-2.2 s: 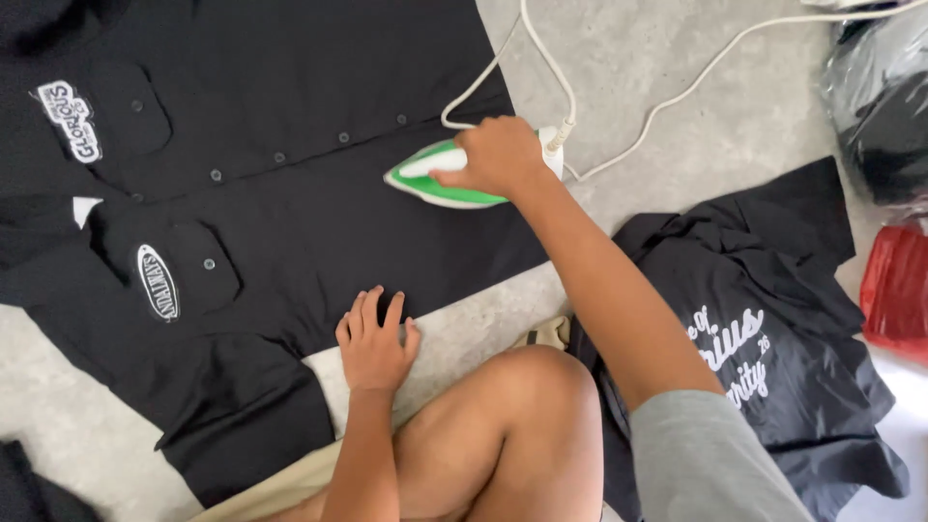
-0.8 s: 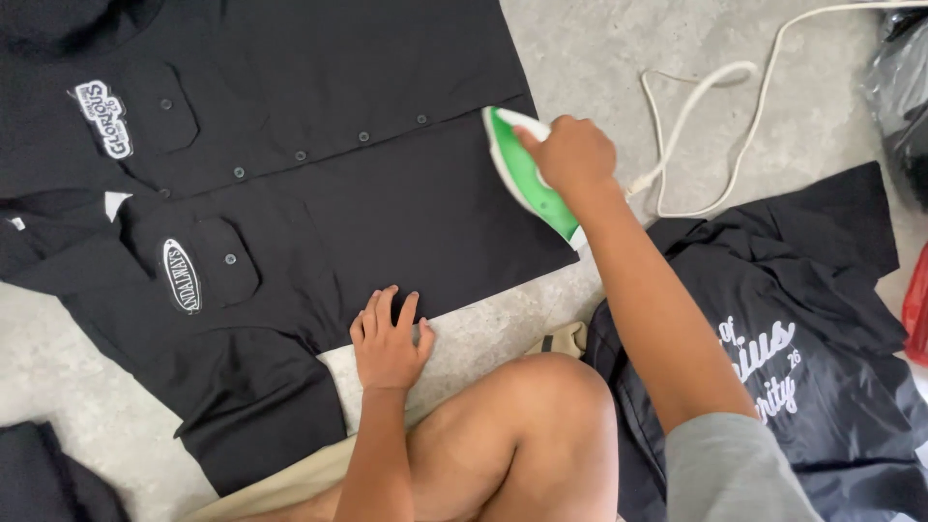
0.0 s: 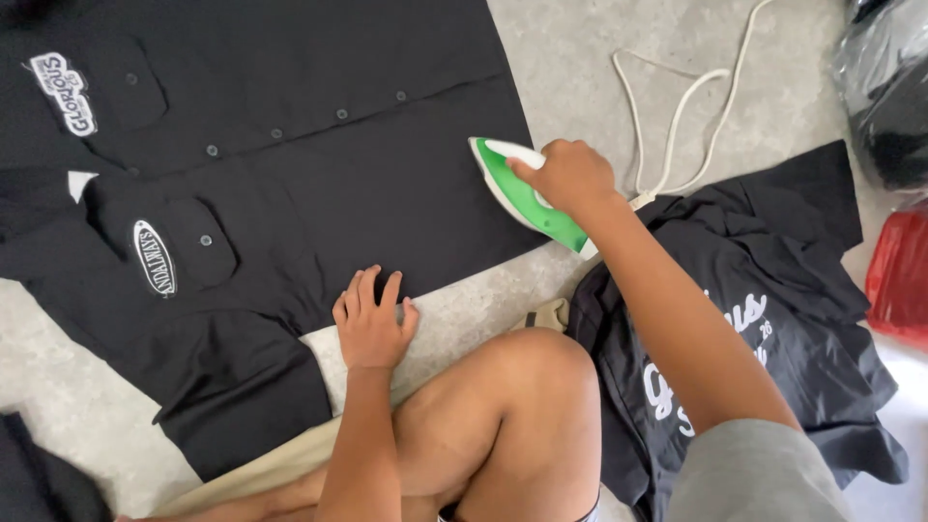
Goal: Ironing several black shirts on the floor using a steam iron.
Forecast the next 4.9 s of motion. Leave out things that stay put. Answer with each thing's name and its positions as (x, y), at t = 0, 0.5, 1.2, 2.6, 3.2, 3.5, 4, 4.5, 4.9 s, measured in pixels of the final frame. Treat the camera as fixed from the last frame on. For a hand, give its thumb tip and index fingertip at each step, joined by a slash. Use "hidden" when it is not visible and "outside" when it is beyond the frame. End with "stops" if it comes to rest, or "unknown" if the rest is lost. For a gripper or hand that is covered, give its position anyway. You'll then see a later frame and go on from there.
green and white steam iron: (531, 193) (516, 194) (490, 146) (528, 221) (514, 283) (466, 299) (407, 328) (369, 328) (369, 331)
left hand: (406, 298)/(397, 274) (405, 299)/(396, 275) (402, 294)/(392, 270) (402, 294)/(389, 291) (333, 371)/(321, 335) (243, 416)/(237, 369) (276, 369)/(264, 355) (281, 372)/(263, 361) (281, 369)/(265, 364)
right hand: (511, 163)/(548, 165) (496, 175)/(536, 173) (472, 119)/(511, 117) (509, 220)/(541, 204) (491, 292)/(515, 256) (444, 313)/(463, 274) (381, 347)/(413, 304) (333, 342)/(372, 303) (334, 345)/(376, 307)

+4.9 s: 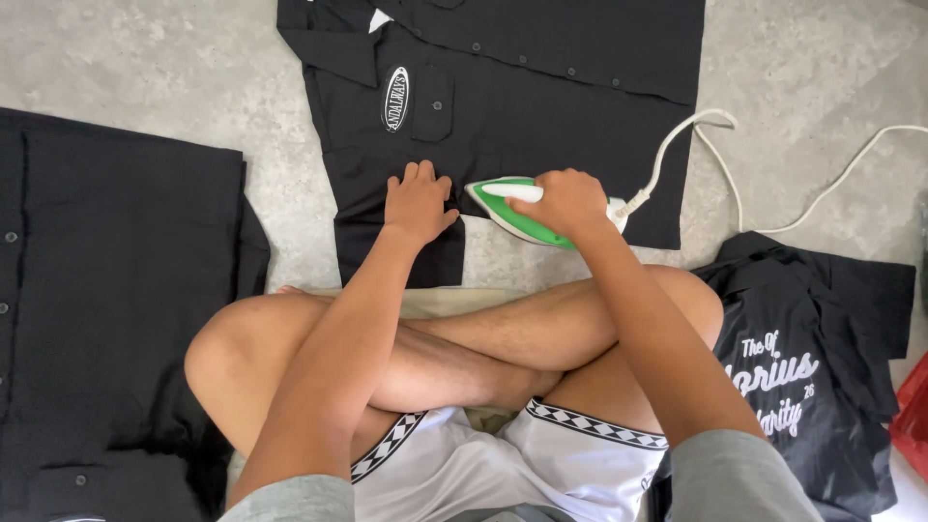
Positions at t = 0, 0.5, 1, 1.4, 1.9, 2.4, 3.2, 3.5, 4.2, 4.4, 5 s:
green and white steam iron: (534, 210) (530, 206) (531, 200) (527, 199) (525, 194) (521, 191) (494, 163) (423, 154) (378, 146) (373, 138) (354, 24)
left hand: (449, 213)/(439, 204) (458, 215)/(439, 201) (456, 213)/(440, 198) (459, 219)/(440, 199) (456, 219)/(441, 198) (459, 220)/(442, 202) (447, 263)/(455, 206) (450, 271)/(453, 216) (461, 257)/(454, 222) (471, 256)/(460, 224) (434, 126)/(408, 99)
right hand: (511, 205)/(540, 199) (508, 202)/(538, 195) (508, 185)/(542, 184) (506, 194)/(537, 185) (501, 177)/(537, 176) (494, 177)/(532, 174) (478, 147)/(515, 154) (391, 149)/(428, 136) (346, 147)/(383, 126) (336, 125)/(384, 113) (314, 7)/outside

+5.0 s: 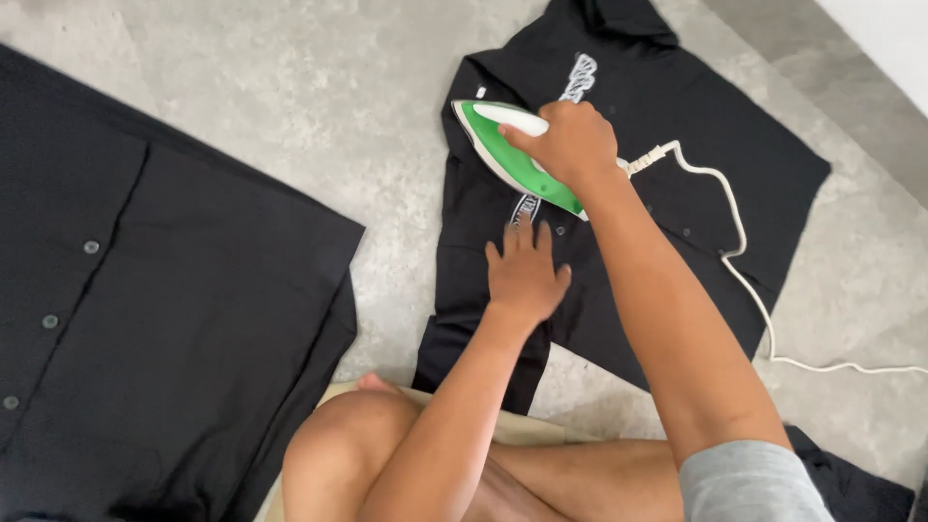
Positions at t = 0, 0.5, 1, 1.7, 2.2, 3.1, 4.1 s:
green and white steam iron: (528, 155) (505, 144) (501, 154) (502, 159) (494, 150) (473, 141) (487, 116)
left hand: (564, 270)/(540, 229) (538, 257)/(513, 212) (537, 258)/(512, 219) (532, 260)/(514, 213) (529, 261)/(512, 211) stops
right hand: (503, 132)/(543, 134) (482, 127)/(525, 124) (478, 141)/(520, 131) (472, 132)/(515, 134) (469, 135)/(512, 126) (442, 117)/(487, 103) (459, 83)/(505, 83)

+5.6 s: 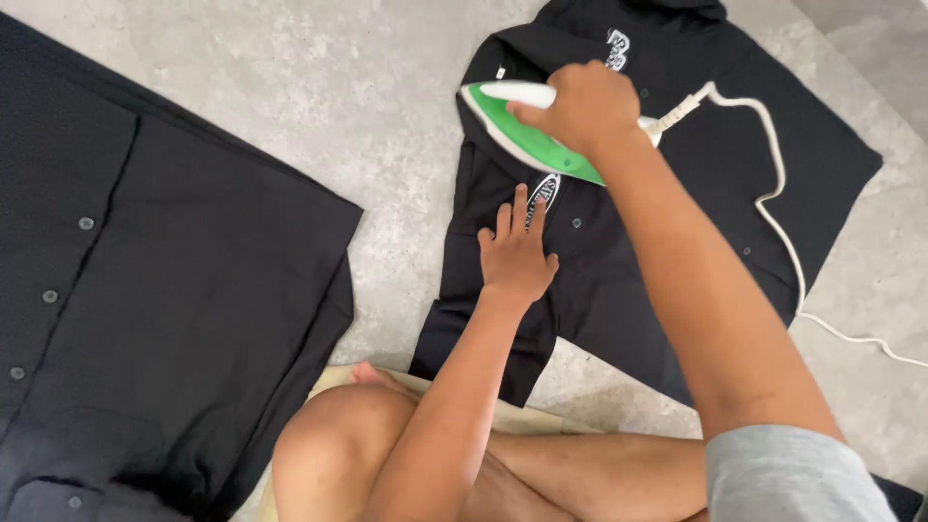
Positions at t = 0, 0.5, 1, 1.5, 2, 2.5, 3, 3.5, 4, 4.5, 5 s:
green and white steam iron: (541, 129) (605, 177) (820, 414) (822, 428) (806, 421) (799, 413) (800, 392) stops
black button-up shirt with two white chest patches: (670, 181) (670, 181) (670, 181) (670, 181) (670, 181) (670, 181) (670, 181) (678, 233) (636, 225) (636, 223) (631, 203)
left hand: (549, 256)/(533, 198) (551, 264)/(542, 218) (673, 390)/(671, 361) outside (811, 517)/(800, 476) (772, 492)/(744, 460) (671, 410)/(650, 394) (461, 281)/(406, 254) (404, 299)/(382, 283) (554, 396)/(550, 360) (554, 391)/(557, 355)
right hand: (516, 108)/(564, 101) (638, 193)/(666, 200) (924, 492)/(884, 509) (916, 516)/outside (873, 479)/(852, 491) (846, 459)/(851, 461) (800, 487)/(824, 484) (522, 390)/(531, 386) (562, 427)/(561, 422) (691, 423)/(686, 419) (683, 410)/(681, 403)

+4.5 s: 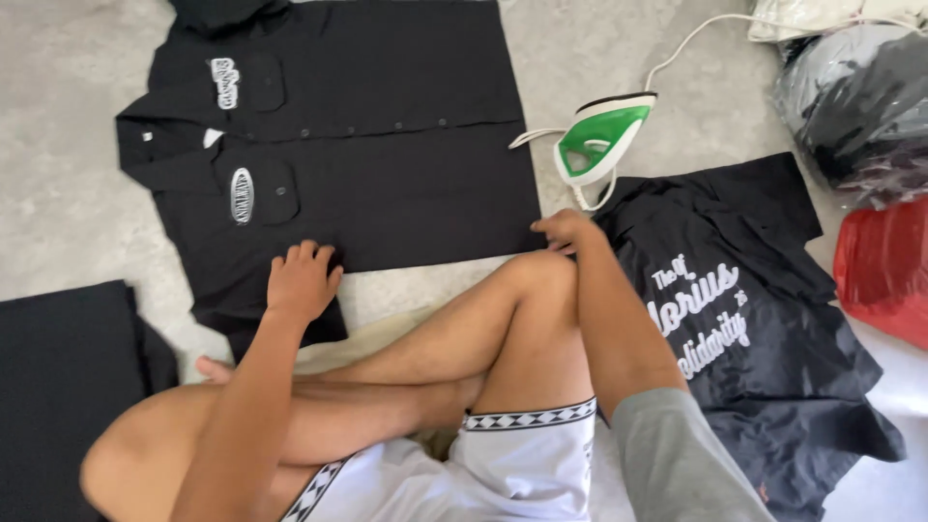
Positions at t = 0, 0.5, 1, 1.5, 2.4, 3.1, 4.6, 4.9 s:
black button-up shirt with two white chest patches: (341, 138) (341, 132) (333, 116) (333, 116) (333, 116) (333, 116) (358, 164) (333, 150)
left hand: (338, 270)/(327, 253) (344, 269)/(336, 248) (350, 183)/(345, 179) (386, 127)/(372, 105) (214, 147)/(180, 126) (212, 160)/(175, 136) (266, 292)/(208, 274) (243, 297)/(186, 282)
right hand: (535, 226)/(548, 230) (535, 224)/(547, 224) (501, 169)/(501, 159) (431, 122)/(449, 92) (309, 158)/(313, 124) (281, 164)/(284, 129) (340, 316)/(353, 294) (365, 326)/(376, 301)

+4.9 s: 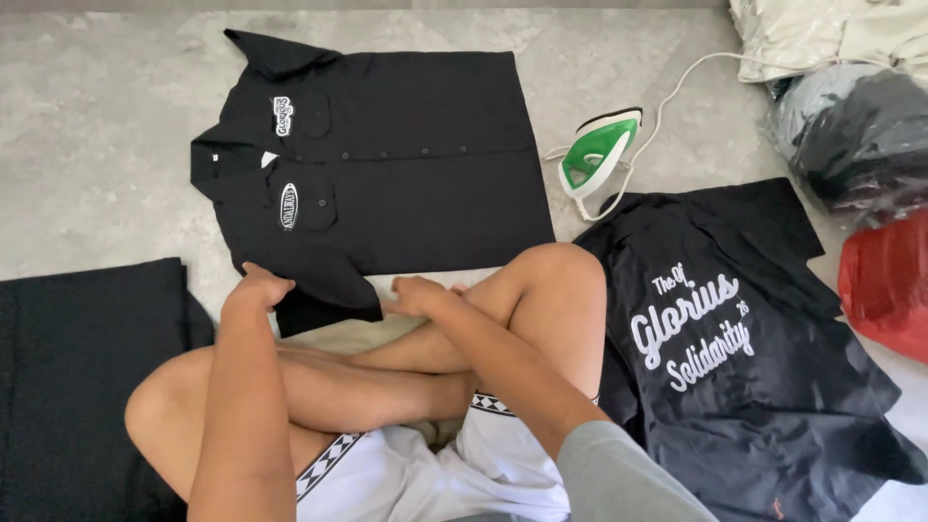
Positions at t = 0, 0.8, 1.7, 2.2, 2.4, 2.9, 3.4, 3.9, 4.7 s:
black button-up shirt with two white chest patches: (374, 160) (376, 155) (386, 120) (394, 134) (390, 138) (384, 133) (355, 112) (371, 142) (385, 158)
left hand: (287, 281)/(242, 265) (252, 236)/(263, 217) (271, 227)/(281, 212) (268, 221)/(279, 207) (251, 246)/(262, 234) (263, 271)/(287, 269) (313, 134)/(294, 106) (331, 166)/(315, 139) (327, 162)/(308, 135)
right hand: (388, 308)/(399, 290) (363, 281)/(373, 285) (534, 211)/(535, 201) (514, 244)/(510, 238) (506, 234)/(507, 230) (525, 223)/(526, 217) (331, 139)/(320, 119) (298, 61)/(308, 66) (292, 69)/(295, 45)

